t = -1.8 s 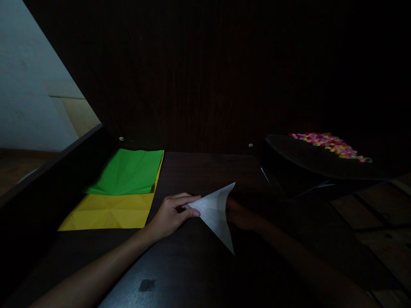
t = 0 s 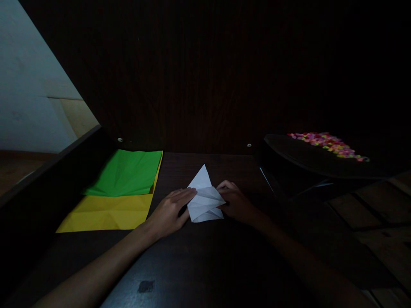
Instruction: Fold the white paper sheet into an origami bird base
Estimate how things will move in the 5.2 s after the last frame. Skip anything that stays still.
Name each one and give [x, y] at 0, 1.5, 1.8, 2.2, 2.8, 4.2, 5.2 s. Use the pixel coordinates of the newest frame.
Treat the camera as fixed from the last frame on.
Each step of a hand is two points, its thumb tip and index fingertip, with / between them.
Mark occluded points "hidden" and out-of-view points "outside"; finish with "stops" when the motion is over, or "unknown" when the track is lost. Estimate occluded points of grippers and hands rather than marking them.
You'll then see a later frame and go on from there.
white origami paper: [205, 198] [203, 198] [204, 198] [204, 198] [190, 190] [202, 197] [203, 204]
left hand: [189, 208]/[200, 193] [197, 227]/[206, 201] [195, 222]/[206, 201] [195, 220]/[206, 199] [197, 212]/[198, 190] [189, 202]/[192, 189] [190, 208]/[191, 197]
right hand: [215, 204]/[211, 205] [208, 205]/[211, 181] [209, 201]/[209, 183] [212, 199]/[209, 183] [206, 234]/[197, 202] [217, 190]/[212, 183] [213, 197]/[213, 191]

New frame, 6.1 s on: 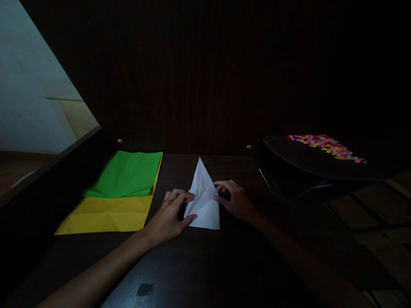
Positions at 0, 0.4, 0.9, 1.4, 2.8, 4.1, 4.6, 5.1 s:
white origami paper: [203, 201] [204, 201] [204, 202] [204, 205] [201, 209] stops
left hand: [193, 214]/[194, 200] [194, 216]/[200, 205] [191, 220]/[205, 205] [196, 230]/[210, 211] [196, 233]/[203, 223] unknown
right hand: [216, 196]/[213, 187] [216, 196]/[212, 188] [218, 195]/[212, 190] [218, 192]/[209, 191] [209, 205]/[204, 194] [209, 206]/[200, 198] [218, 207]/[196, 206] [216, 211]/[195, 212]

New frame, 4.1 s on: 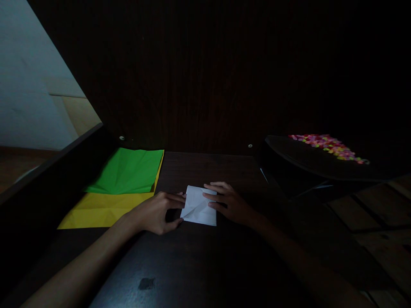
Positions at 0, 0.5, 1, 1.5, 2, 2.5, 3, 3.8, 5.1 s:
right hand: [210, 204]/[201, 196] [219, 206]/[197, 204] [216, 209]/[196, 210] [210, 202]/[203, 191] [212, 225]/[206, 188] [207, 218]/[205, 191] [209, 212]/[209, 205] [208, 215]/[205, 192] [210, 201]/[207, 189]

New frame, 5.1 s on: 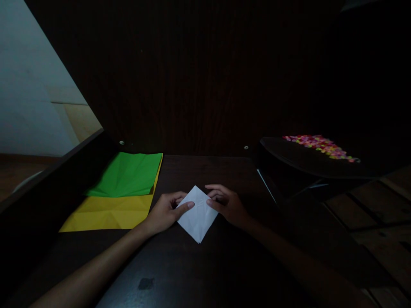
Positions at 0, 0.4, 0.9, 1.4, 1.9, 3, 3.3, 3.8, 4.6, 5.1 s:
white origami paper: [198, 213] [199, 232] [194, 219] [196, 217] [199, 208] [197, 208] [195, 204] [196, 199] stops
left hand: [195, 204]/[195, 204] [199, 209]/[195, 221] [193, 198]/[193, 207] [194, 201]/[194, 207] [198, 212]/[198, 213] [195, 207]/[197, 207] [192, 203]/[191, 208] [189, 197]/[189, 208] [192, 202]/[184, 174] [195, 211]/[186, 175]
right hand: [207, 202]/[204, 191] [204, 208]/[201, 209] [208, 201]/[209, 207] [209, 200]/[211, 203] [209, 200]/[213, 203] [205, 214]/[209, 219] [207, 200]/[211, 212] [211, 194]/[216, 204] [214, 193]/[215, 191] [216, 192]/[215, 191]

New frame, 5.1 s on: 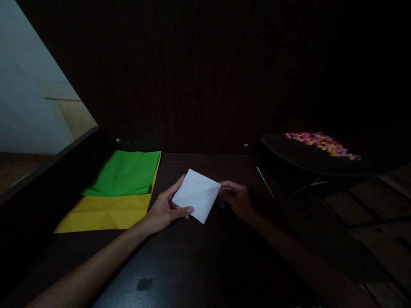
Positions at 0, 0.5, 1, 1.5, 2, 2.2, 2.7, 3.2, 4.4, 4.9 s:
white origami paper: [196, 195] [196, 196] [196, 193] [196, 193] [194, 205] [194, 205] [195, 207] stops
left hand: [195, 211]/[185, 173] [194, 211]/[187, 175] [194, 209]/[182, 173] [194, 210]/[182, 173] [197, 212]/[197, 208] [199, 212]/[197, 209] [200, 214]/[196, 215] [199, 208]/[195, 215] [201, 219]/[202, 208] [202, 219]/[203, 206]
right hand: [216, 191]/[215, 189] [218, 188]/[214, 191] [215, 189]/[216, 195] [216, 188]/[216, 195] [212, 194]/[214, 201] [213, 191]/[212, 200] [210, 194]/[213, 204] [211, 193]/[213, 205] [213, 200]/[215, 207] [214, 201]/[216, 208]

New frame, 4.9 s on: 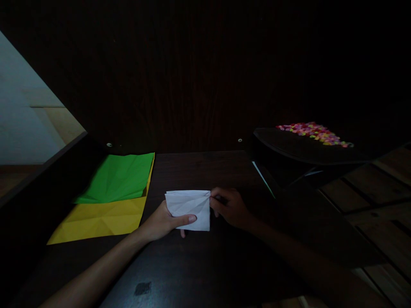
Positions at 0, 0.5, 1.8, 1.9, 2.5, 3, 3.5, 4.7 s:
white origami paper: [190, 210] [191, 210] [192, 209] [192, 212] [193, 217] stops
left hand: [197, 219]/[198, 205] [198, 220]/[198, 205] [186, 199]/[171, 173] [187, 202]/[184, 181] [196, 218]/[207, 206] [197, 218]/[207, 207] [197, 219]/[209, 208] [204, 226]/[208, 206]
right hand: [208, 199]/[210, 207] [208, 198]/[211, 206] [205, 194]/[210, 202] [204, 198]/[209, 205] [208, 202]/[207, 205] [207, 202]/[209, 197] [210, 195]/[205, 196] [206, 223]/[208, 206]

